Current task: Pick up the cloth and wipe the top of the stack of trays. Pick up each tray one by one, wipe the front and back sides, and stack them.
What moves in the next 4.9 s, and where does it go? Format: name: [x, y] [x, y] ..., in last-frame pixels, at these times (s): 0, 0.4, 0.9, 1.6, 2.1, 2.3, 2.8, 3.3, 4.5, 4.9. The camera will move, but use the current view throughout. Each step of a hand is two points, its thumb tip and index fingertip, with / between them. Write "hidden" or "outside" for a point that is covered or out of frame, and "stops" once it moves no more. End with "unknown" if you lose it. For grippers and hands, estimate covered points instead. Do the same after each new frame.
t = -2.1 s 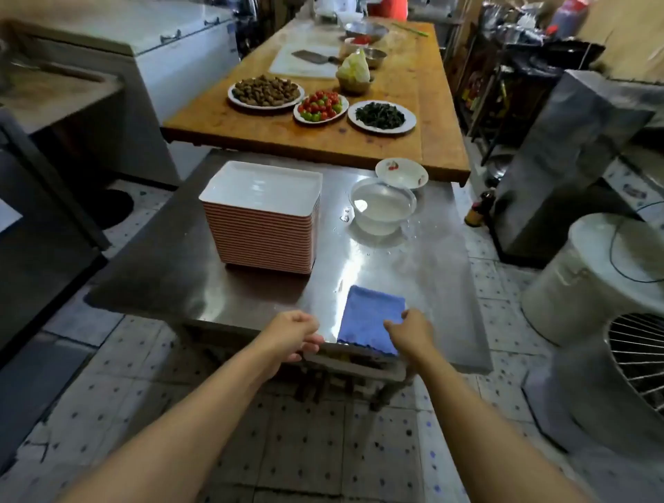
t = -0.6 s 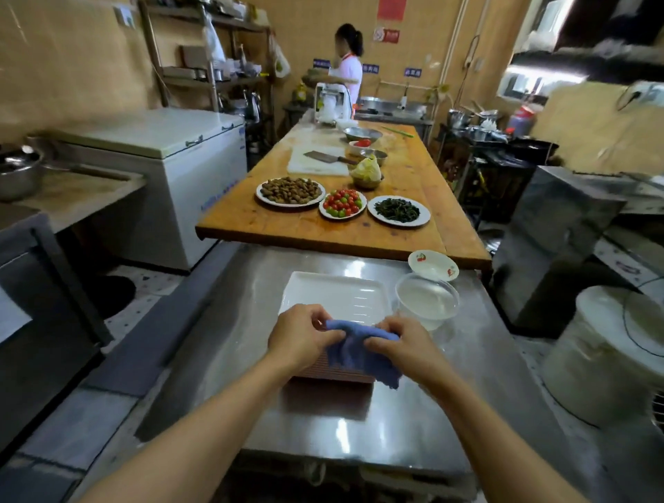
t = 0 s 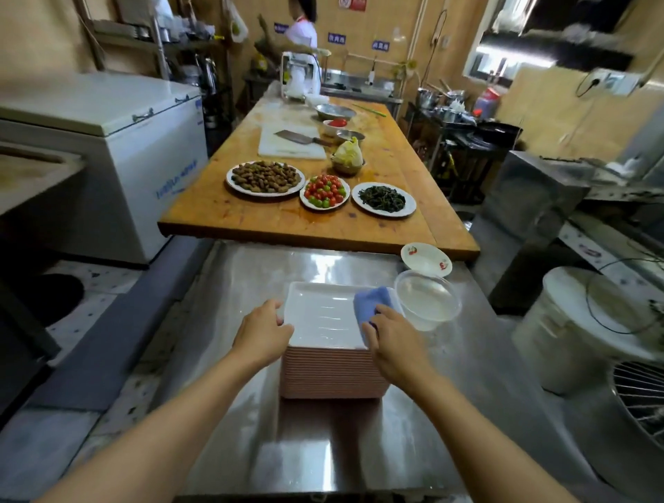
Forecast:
blue cloth: [371, 305] [379, 299] [300, 292] [371, 327] [333, 293] [300, 305] [368, 330] [415, 318] [406, 245] [299, 232]
red and white rectangular tray: [334, 315] [334, 315] [347, 317] [347, 315] [345, 315] [348, 316] [344, 315] [347, 315] [339, 311] [317, 338]
left hand: [287, 322]/[279, 299] [284, 326]/[293, 305] [286, 327]/[288, 298] [283, 330]/[292, 308] [285, 331]/[294, 297] [281, 332]/[287, 300] [284, 325]/[291, 303] [356, 334]/[353, 303] [321, 288]/[331, 284] [287, 303]/[300, 296]
right hand: [363, 318]/[371, 329] [379, 315]/[378, 302] [300, 309]/[296, 288] [381, 348]/[371, 339] [341, 311]/[331, 293] [309, 319]/[296, 305] [384, 352]/[365, 335] [426, 325]/[419, 335] [398, 253]/[399, 236] [302, 256]/[297, 221]

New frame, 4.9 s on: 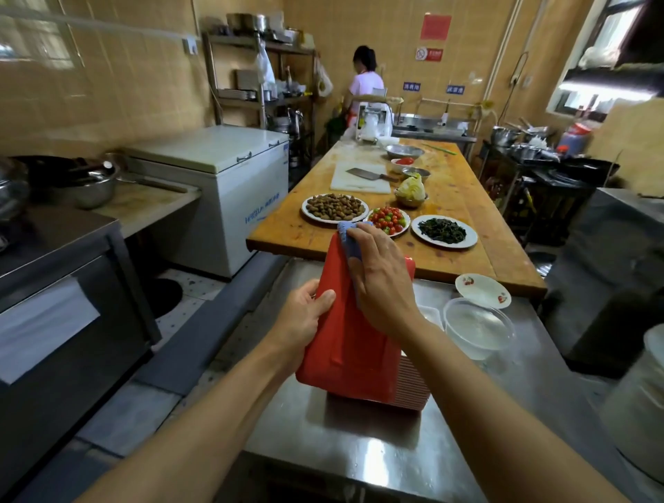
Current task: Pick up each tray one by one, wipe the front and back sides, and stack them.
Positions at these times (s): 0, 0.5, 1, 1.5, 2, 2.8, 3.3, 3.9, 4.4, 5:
blue cloth: [350, 239] [402, 256] [409, 325] [445, 323] [396, 250] [343, 285] [349, 274] [312, 298] [341, 307] [362, 319]
red and white rectangular tray: [356, 319] [366, 310] [370, 280] [375, 297] [385, 291] [375, 284] [303, 298] [238, 306] [266, 353] [270, 375]
left hand: [336, 288]/[346, 286] [342, 283]/[353, 281] [343, 266]/[352, 257] [366, 264]/[366, 247] [369, 272]/[370, 244] [333, 268]/[340, 273] [263, 282]/[268, 283] [217, 299]/[217, 289] [272, 364]/[285, 356] [271, 420]/[283, 391]
right hand: [350, 256]/[349, 231] [399, 263]/[404, 256] [396, 306]/[421, 287] [422, 320]/[434, 282] [384, 257]/[390, 220] [340, 316]/[342, 273] [347, 290]/[353, 262] [316, 286]/[310, 289] [343, 300]/[342, 297] [366, 311]/[364, 306]

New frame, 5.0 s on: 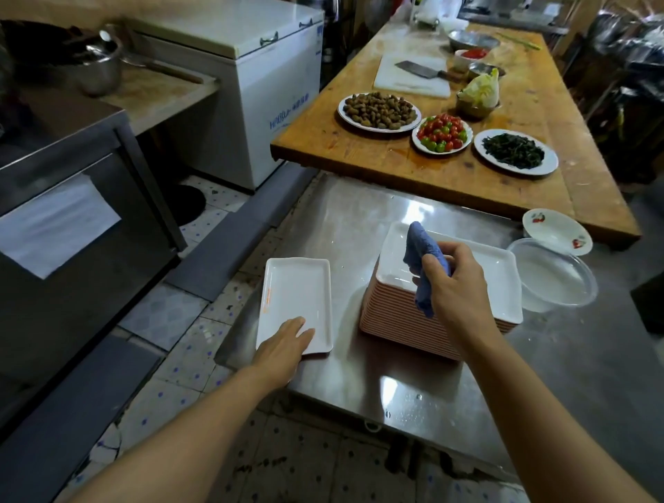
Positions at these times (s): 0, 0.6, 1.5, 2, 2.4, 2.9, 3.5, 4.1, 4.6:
blue cloth: [422, 261] [483, 254] [426, 236] [396, 269] [441, 281] [495, 255] [481, 255] [490, 275] [414, 240]
red and white rectangular tray: [450, 273] [450, 273] [463, 254] [458, 258] [470, 263] [467, 250] [456, 245] [465, 261] [465, 258]
left hand: [296, 352]/[309, 323] [385, 263]/[373, 244] [378, 265]/[390, 246] [371, 265]/[380, 244] [382, 263]/[389, 249] [381, 275]/[390, 247] [369, 250]/[381, 249] [378, 263]/[385, 252] [376, 261]/[386, 258]
right hand: [429, 251]/[427, 244] [483, 266]/[488, 257] [429, 253]/[420, 234] [400, 274]/[388, 278] [452, 304]/[437, 288] [485, 279]/[486, 255] [473, 274]/[475, 254] [494, 297]/[489, 281] [413, 255]/[406, 238]

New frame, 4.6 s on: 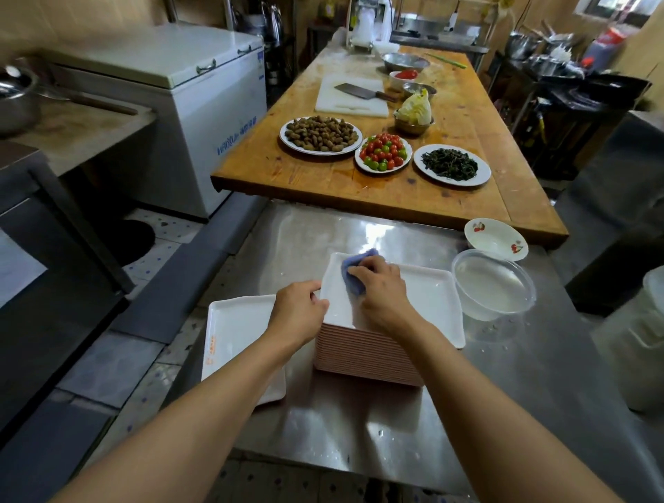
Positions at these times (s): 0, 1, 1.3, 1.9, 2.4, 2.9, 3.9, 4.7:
blue cloth: [356, 270] [455, 323] [483, 331] [506, 328] [431, 225] [292, 223] [440, 330] [384, 229]
red and white rectangular tray: [391, 300] [389, 296] [391, 298] [403, 302] [334, 292] [283, 338] [356, 312] [388, 319]
left hand: [319, 298]/[329, 293] [320, 292]/[317, 281] [403, 335]/[400, 291] [397, 313]/[409, 311] [328, 275]/[329, 256] [271, 304]/[282, 280] [336, 279]/[296, 229] [356, 289]/[355, 244]
right hand: [356, 286]/[349, 268] [473, 334]/[459, 320] [493, 325]/[484, 327] [513, 314]/[508, 308] [435, 234]/[434, 202] [291, 239]/[297, 176] [408, 331]/[418, 268] [383, 262]/[391, 175]

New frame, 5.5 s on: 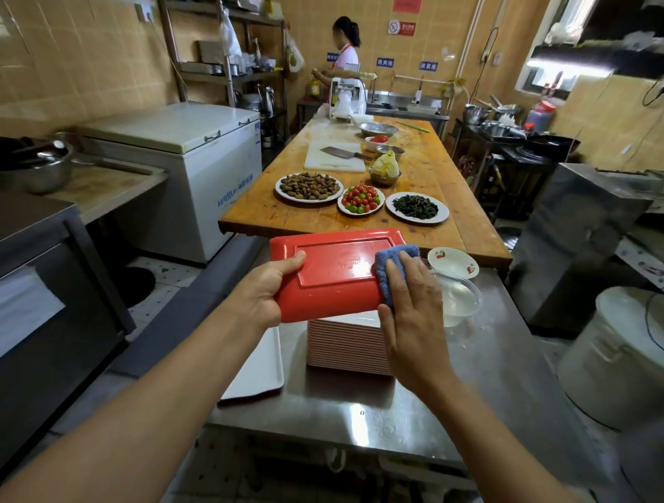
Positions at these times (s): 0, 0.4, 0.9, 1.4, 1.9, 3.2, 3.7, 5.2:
blue cloth: [391, 265] [296, 275] [336, 262] [316, 287] [319, 300] [349, 294] [326, 290] [323, 310]
red and white rectangular tray: [340, 273] [335, 266] [286, 283] [227, 293] [246, 328] [247, 348] stops
red and white rectangular tray: [356, 317] [356, 317] [356, 317] [356, 317] [356, 317] [356, 317] [357, 293] [356, 292]
left hand: [314, 255]/[309, 261] [290, 251]/[315, 262] [248, 266]/[249, 263] [192, 277]/[192, 268] [248, 343]/[262, 333] [305, 303]/[297, 293] [312, 314]/[319, 287] [313, 305]/[318, 287]
right hand: [379, 301]/[390, 258] [295, 311]/[293, 264] [338, 276]/[340, 246] [319, 283]/[311, 277] [322, 298]/[321, 289] [349, 293]/[348, 283] [325, 298]/[319, 288] [325, 309]/[317, 300]

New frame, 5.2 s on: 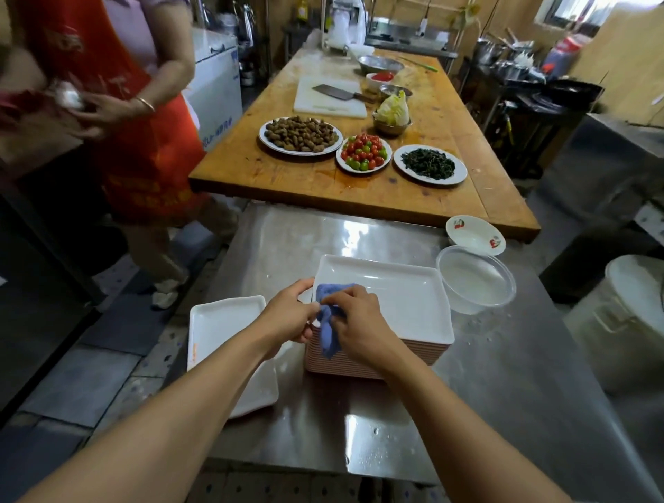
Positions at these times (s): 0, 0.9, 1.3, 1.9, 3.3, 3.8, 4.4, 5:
blue cloth: [330, 311] [423, 332] [462, 326] [489, 340] [407, 234] [435, 314] [493, 329] [427, 256]
red and white rectangular tray: [382, 299] [384, 301] [394, 303] [399, 315] [365, 363] [391, 296] [424, 335] [479, 382]
left hand: [315, 304]/[322, 277] [311, 310]/[315, 282] [366, 308]/[352, 267] [376, 327]/[384, 326] [326, 311]/[331, 287] [343, 271]/[345, 256] [384, 275]/[342, 178] [412, 319]/[395, 258]
right hand: [333, 311]/[320, 297] [434, 338]/[422, 326] [467, 326]/[460, 326] [491, 332]/[488, 326] [417, 242]/[420, 184] [416, 325]/[459, 257] [465, 342]/[466, 277] [424, 274]/[420, 187]

